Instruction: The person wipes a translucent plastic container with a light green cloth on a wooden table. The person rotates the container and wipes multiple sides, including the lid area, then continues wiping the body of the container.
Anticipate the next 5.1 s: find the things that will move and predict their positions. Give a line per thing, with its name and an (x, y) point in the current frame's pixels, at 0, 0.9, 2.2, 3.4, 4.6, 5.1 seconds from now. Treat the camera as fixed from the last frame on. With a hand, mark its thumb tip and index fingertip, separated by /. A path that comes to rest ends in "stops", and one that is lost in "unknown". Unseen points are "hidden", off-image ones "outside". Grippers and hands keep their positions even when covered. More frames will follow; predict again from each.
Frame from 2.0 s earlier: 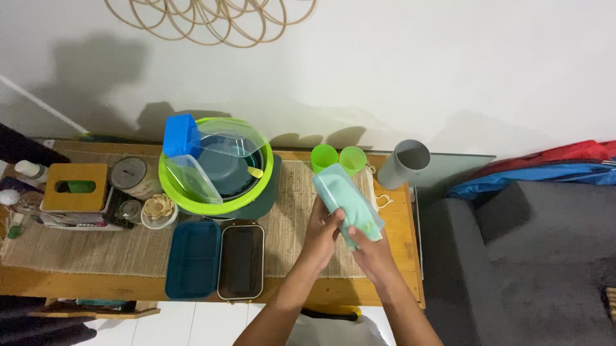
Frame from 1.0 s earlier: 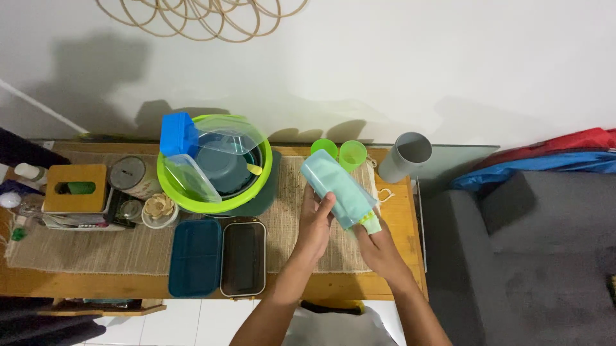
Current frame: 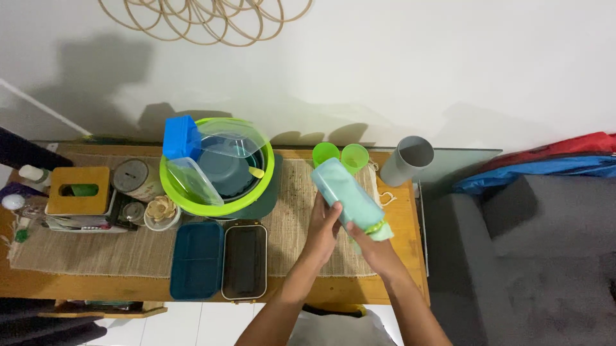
translucent plastic container: (346, 196) (347, 197) (342, 195) (346, 183) (340, 185) (337, 185)
light green cloth: (353, 204) (355, 205) (346, 203) (350, 190) (348, 192) (344, 191)
right hand: (347, 220)/(349, 203) (349, 211)/(356, 200) (326, 224)/(333, 209) (339, 207)/(338, 199) (348, 211)/(346, 199) (344, 211)/(343, 195)

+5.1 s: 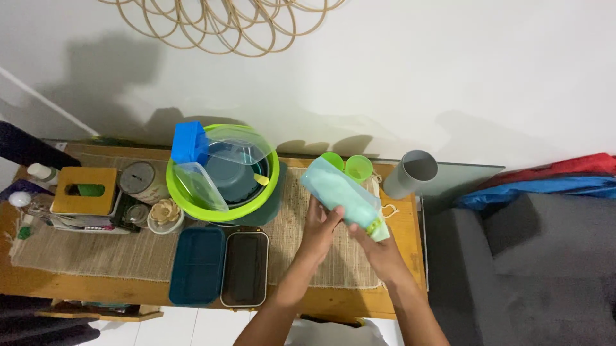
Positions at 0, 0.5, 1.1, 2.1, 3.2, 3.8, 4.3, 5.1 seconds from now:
left hand: (344, 205)/(328, 182) (340, 209)/(325, 184) (342, 209)/(331, 186) (339, 212)/(330, 187) (340, 208)/(332, 188) (342, 215)/(332, 187) (337, 214)/(334, 190) (345, 211)/(341, 198)
right hand: (347, 220)/(345, 204) (347, 228)/(344, 204) (349, 227)/(343, 205) (349, 230)/(343, 219) (336, 227)/(334, 220) (358, 228)/(350, 219) (352, 230)/(344, 208) (341, 233)/(337, 227)

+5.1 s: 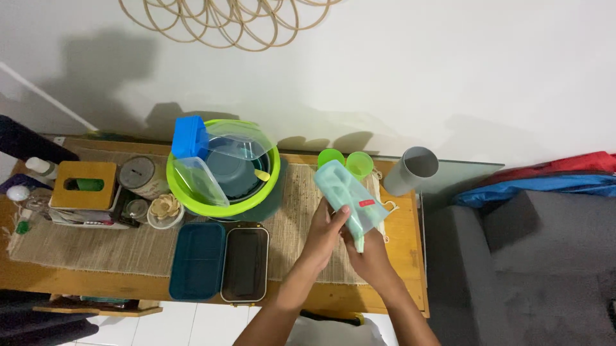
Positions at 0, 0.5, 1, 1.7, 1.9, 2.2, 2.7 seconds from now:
translucent plastic container: (349, 198) (351, 200) (356, 201) (359, 203) (360, 204) (362, 203) (356, 199)
light green cloth: (346, 202) (349, 205) (355, 207) (355, 209) (359, 209) (358, 203) (371, 212)
left hand: (347, 207)/(343, 194) (350, 205)/(347, 197) (354, 208)/(349, 198) (358, 207)/(352, 194) (356, 212)/(349, 196) (366, 204)/(357, 191) (355, 202)/(348, 185)
right hand: (342, 229)/(339, 223) (342, 228)/(337, 226) (348, 235)/(343, 235) (352, 232)/(347, 225) (349, 234)/(345, 222) (355, 235)/(352, 227) (388, 220)/(373, 209)

